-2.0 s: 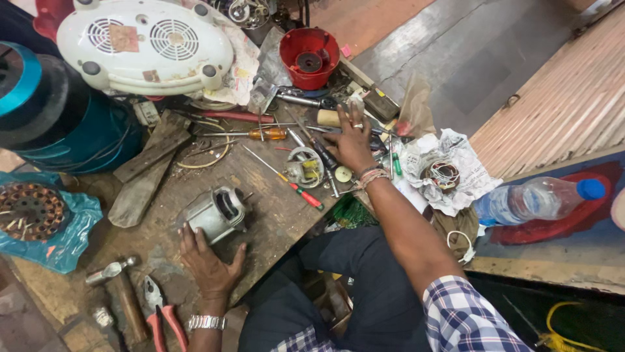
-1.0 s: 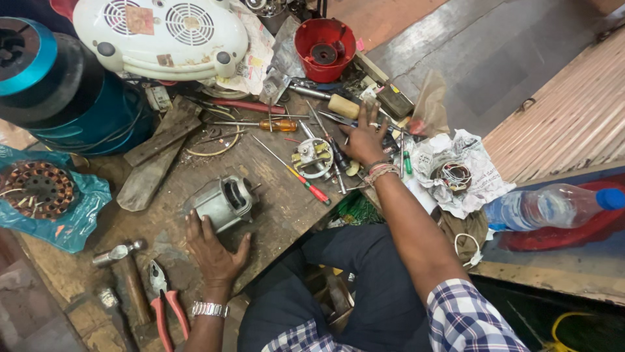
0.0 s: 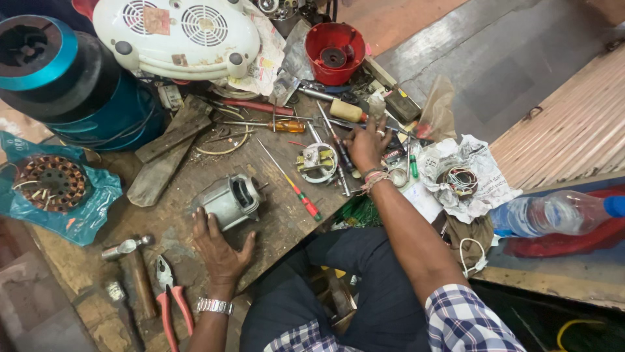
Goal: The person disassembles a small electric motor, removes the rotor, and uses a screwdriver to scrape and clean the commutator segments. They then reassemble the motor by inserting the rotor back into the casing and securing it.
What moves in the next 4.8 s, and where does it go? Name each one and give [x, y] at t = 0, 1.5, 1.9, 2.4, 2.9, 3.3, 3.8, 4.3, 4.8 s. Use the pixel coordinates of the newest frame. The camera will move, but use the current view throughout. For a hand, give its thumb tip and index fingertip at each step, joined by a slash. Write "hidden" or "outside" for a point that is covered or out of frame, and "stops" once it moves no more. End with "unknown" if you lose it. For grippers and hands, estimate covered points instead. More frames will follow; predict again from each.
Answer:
silver metal motor casing: [229, 201] [234, 199] [245, 206] [243, 200] [241, 199] [241, 199] [245, 202] stops
motor rotor with shaft and fan: [242, 194] [245, 191] [258, 204] [254, 198] [252, 199] [252, 198] [255, 203] stops
small piece of brown sandpaper: [377, 115] [295, 193] [297, 187] [287, 189] [281, 202] [279, 202] stops
left hand: [254, 233]/[210, 213] [281, 209]/[277, 202] [262, 229]/[252, 184] [256, 224]/[245, 173] [254, 225]/[244, 170] [251, 224]/[245, 171] [251, 225]/[248, 174] [231, 177]/[228, 182] [233, 176]/[232, 178]
right hand: [345, 142]/[350, 137] [301, 200]/[298, 192] [299, 192]/[296, 180] [287, 194]/[281, 184] [279, 203]/[275, 197] [277, 202]/[280, 198] [275, 207]/[279, 200] [278, 218]/[276, 212] [278, 204]/[278, 203]

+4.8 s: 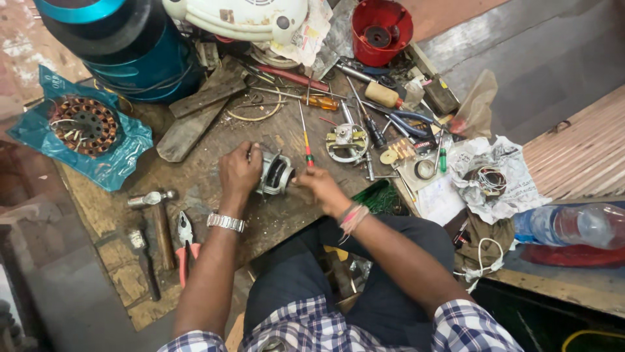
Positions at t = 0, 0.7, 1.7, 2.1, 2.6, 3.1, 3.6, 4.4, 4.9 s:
right hand: [296, 179]/[296, 179] [299, 195]/[296, 185] [299, 193]/[302, 188] [295, 195]/[293, 188] [289, 181]/[288, 183] [291, 194]/[293, 190] [291, 183]/[294, 186] [295, 181]/[294, 181] [313, 197]/[315, 185]

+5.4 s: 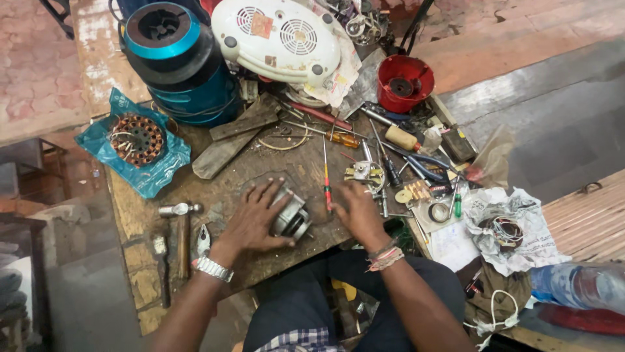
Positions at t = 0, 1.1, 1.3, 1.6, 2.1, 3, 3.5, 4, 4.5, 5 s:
silver metal motor casing: [284, 213] [298, 184] [304, 185] [320, 194] [323, 193] [253, 194] [260, 187] [267, 200] [267, 200] [279, 200]
motor rotor with shaft and fan: [294, 225] [297, 174] [302, 175] [316, 183] [319, 183] [333, 199] [328, 199] [320, 204] [321, 203] [314, 201]
left hand: [294, 245]/[291, 192] [295, 192]/[281, 169] [292, 192]/[292, 167] [309, 201]/[307, 174] [316, 204]/[305, 179] [263, 201]/[231, 183] [270, 206]/[243, 166] [311, 218]/[304, 202] [325, 210]/[316, 192] [276, 222]/[260, 177]
right hand: [330, 206]/[336, 185] [321, 198]/[319, 184] [335, 203]/[322, 200] [332, 226]/[323, 211] [323, 213]/[321, 214] [340, 207]/[330, 199] [336, 207]/[325, 200] [320, 212]/[315, 204] [322, 214]/[321, 197] [309, 214]/[323, 198]

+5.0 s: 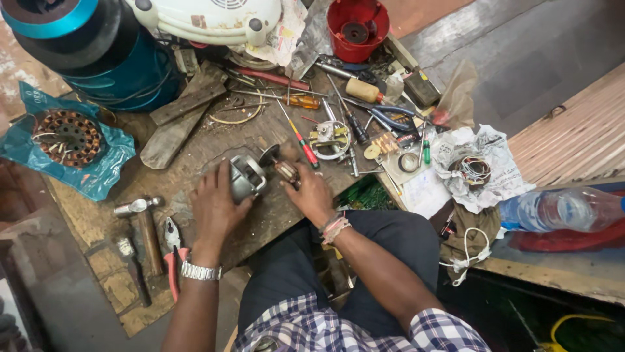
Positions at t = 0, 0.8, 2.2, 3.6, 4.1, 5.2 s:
silver metal motor casing: [241, 179] [222, 165] stops
motor rotor with shaft and fan: [286, 171] [285, 162] [289, 182] [295, 199] [292, 201] [289, 181]
left hand: [251, 199]/[224, 157] [283, 198]/[287, 174] [295, 190]/[296, 185] [295, 199]/[299, 203] [278, 195]/[305, 201] [306, 185]/[281, 175]
right hand: [284, 185]/[295, 166] [310, 168]/[316, 155] [306, 170]/[302, 161] [309, 177]/[303, 175] [310, 180]/[306, 178] [305, 173]/[299, 167]

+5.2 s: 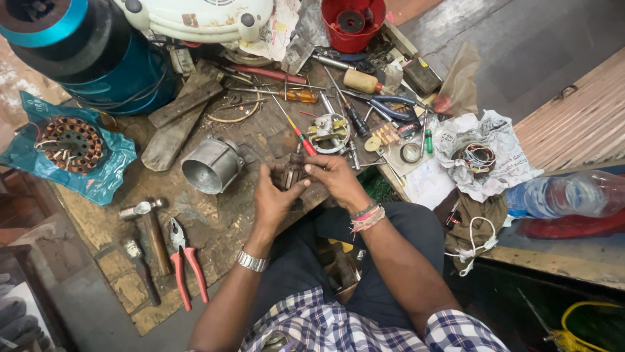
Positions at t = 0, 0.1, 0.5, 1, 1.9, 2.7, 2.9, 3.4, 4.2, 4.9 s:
motor rotor with shaft and fan: [291, 177] [292, 176] [290, 173] [291, 174] [294, 173] [288, 171] [288, 170] [282, 185] [283, 192] [284, 197]
left hand: [308, 181]/[283, 171] [309, 182]/[282, 172] [303, 179]/[278, 169] [299, 181]/[279, 172] [306, 181]/[286, 158] [299, 174]/[285, 157] [297, 175]/[285, 157] [284, 185]/[279, 172] [285, 194]/[279, 182] [289, 201]/[280, 185]
right hand: [307, 168]/[301, 162] [307, 168]/[302, 162] [305, 176]/[296, 162] [304, 171]/[293, 160] [306, 167]/[297, 162] [304, 168]/[299, 160] [304, 169]/[300, 161] [321, 155]/[321, 145] [338, 133]/[337, 126] [344, 78]/[351, 52]

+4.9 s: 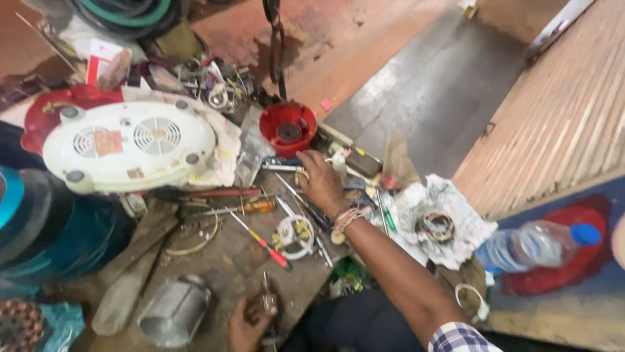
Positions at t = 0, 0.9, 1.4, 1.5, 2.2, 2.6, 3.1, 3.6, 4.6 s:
motor rotor with shaft and fan: [268, 304] [270, 305] [269, 310] [270, 309] hidden hidden [282, 313] [263, 285] [270, 283]
red plastic bowl-shaped cover: [288, 129] [281, 132] [236, 220] stops
thin metal scraping blade: hidden hidden hidden hidden hidden hidden [295, 123] [301, 212] [295, 251]
left hand: [275, 307]/[261, 291] [285, 300]/[272, 288] [282, 299]/[267, 286] [282, 294]/[268, 282] unknown
right hand: [298, 175]/[298, 153] [287, 168]/[280, 162] [257, 249]/[248, 244] [257, 252]/[245, 244] [296, 105]/[295, 102] [274, 105]/[278, 100] [294, 123]/[295, 126] [311, 218]/[307, 200] [300, 247]/[289, 242]

